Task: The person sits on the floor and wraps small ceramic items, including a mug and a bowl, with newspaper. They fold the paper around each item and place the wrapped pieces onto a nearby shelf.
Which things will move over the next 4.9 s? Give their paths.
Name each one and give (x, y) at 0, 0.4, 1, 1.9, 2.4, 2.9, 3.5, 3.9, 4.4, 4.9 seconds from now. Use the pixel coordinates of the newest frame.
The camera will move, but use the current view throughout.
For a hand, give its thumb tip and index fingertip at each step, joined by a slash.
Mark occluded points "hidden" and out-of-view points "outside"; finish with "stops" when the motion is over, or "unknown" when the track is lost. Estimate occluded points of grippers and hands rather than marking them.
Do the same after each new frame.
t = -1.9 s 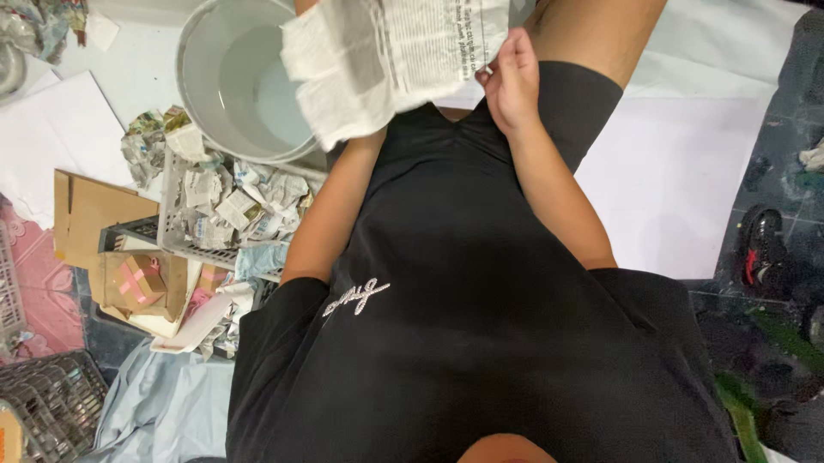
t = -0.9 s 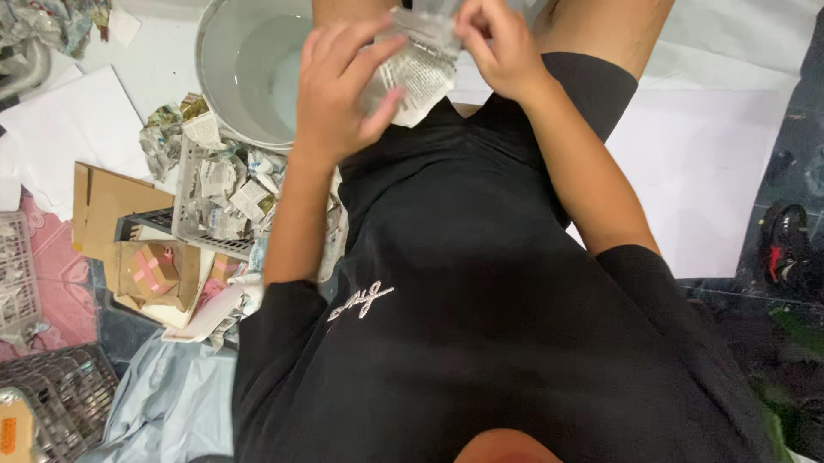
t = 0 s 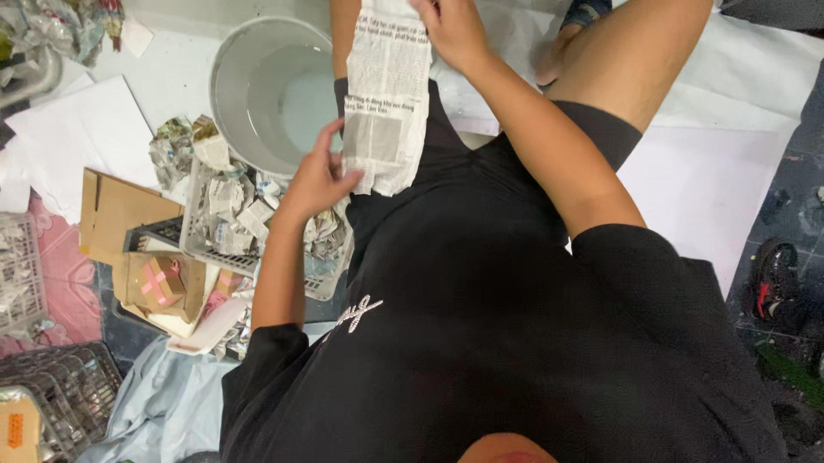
newspaper strip with yellow patch: (386, 100) (392, 133) (382, 113) (392, 135) (362, 146) (362, 144) (374, 133) (371, 119) (365, 127) (362, 115)
striped ceramic cup: hidden hidden hidden (383, 37) (353, 43) (349, 56) (355, 75) hidden hidden hidden
left hand: (360, 173)/(336, 116) (401, 116)/(395, 60) (401, 106)/(391, 51) (410, 140)/(390, 97) (349, 52)/(318, 8) (352, 96)/(328, 18) (357, 109)/(341, 42) (368, 132)/(362, 100) (355, 152)/(342, 83) (361, 148)/(346, 103)
right hand: outside/(423, 5) outside outside (403, 55)/(387, 45) (371, 76)/(359, 74) (371, 97)/(366, 77) (377, 55)/(357, 35) (379, 94)/(365, 52) (382, 137)/(361, 82) (377, 143)/(364, 103)

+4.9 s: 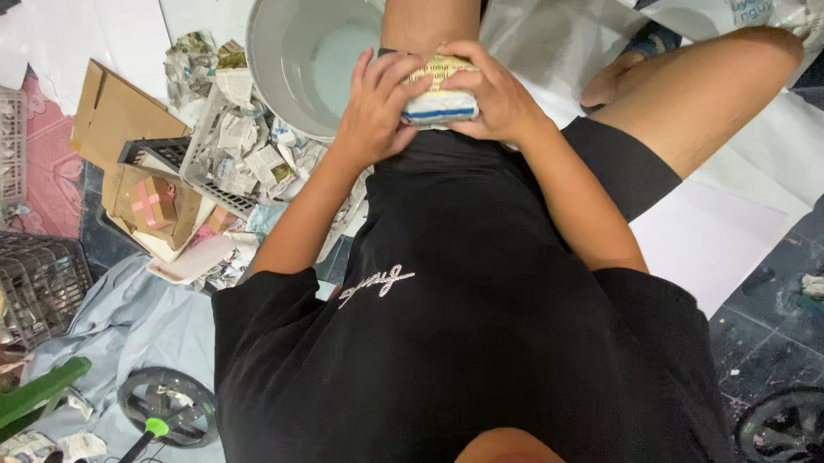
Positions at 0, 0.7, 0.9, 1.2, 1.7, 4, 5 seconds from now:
newspaper strip with yellow patch: (438, 93) (433, 108) (427, 102) (429, 106) (473, 65) hidden hidden
left hand: (424, 127)/(428, 77) (434, 146)/(431, 77) (437, 148)/(425, 71) (437, 149)/(417, 68) (475, 96)/(465, 6) unknown
right hand: (441, 126)/(445, 81) (457, 136)/(460, 108) (454, 118)/(455, 109) (456, 117)/(461, 105) (489, 91)/(507, 21) outside (324, 147)/(315, 143)

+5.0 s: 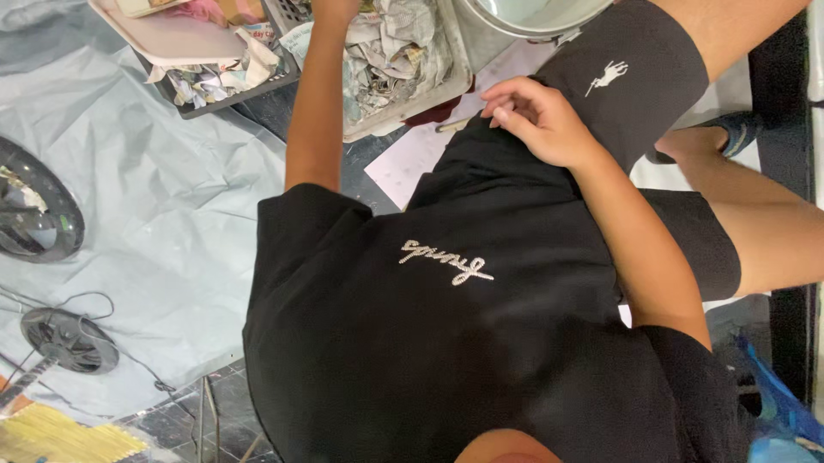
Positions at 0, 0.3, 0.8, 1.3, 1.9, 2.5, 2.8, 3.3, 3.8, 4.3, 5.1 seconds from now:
newspaper sheet with blue panels: hidden hidden outside (698, 138) (705, 161) (727, 160) (741, 168) (749, 129) (762, 128) (786, 133) (698, 97)
right hand: (496, 116)/(485, 99) (494, 112)/(484, 96) (523, 115)/(512, 96) (653, 169)/(717, 115) (680, 184)/(691, 176) (759, 194)/(745, 188) (763, 187)/(746, 176) (736, 176)/(790, 174) (710, 171)/(719, 160) (742, 182)/(754, 176) (798, 141)/(813, 127)

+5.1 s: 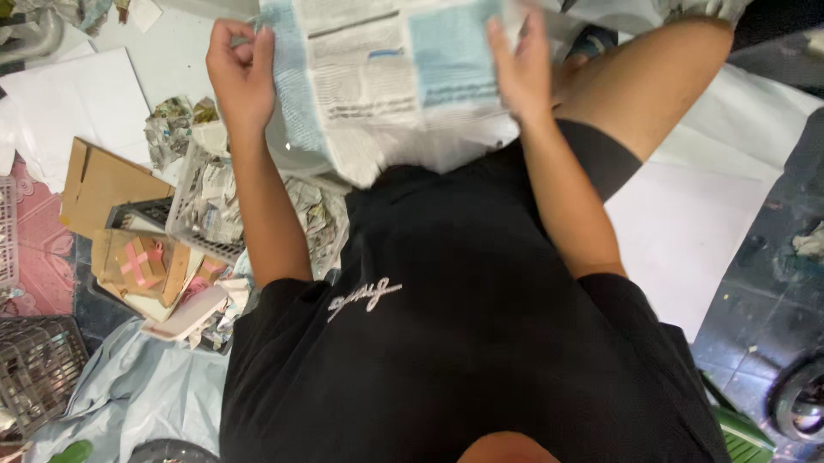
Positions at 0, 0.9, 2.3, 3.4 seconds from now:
newspaper sheet with blue panels: (393, 80) (409, 120) (439, 98) (436, 127)
teal mug: hidden hidden (496, 15) (444, 63)
left hand: (264, 33)/(254, 41) (449, 177)/(448, 112) (440, 143)/(448, 124) (368, 69)/(371, 54)
right hand: (490, 30)/(499, 9) (460, 80)/(475, 33) (520, 7)/(512, 5) (470, 36)/(466, 27)

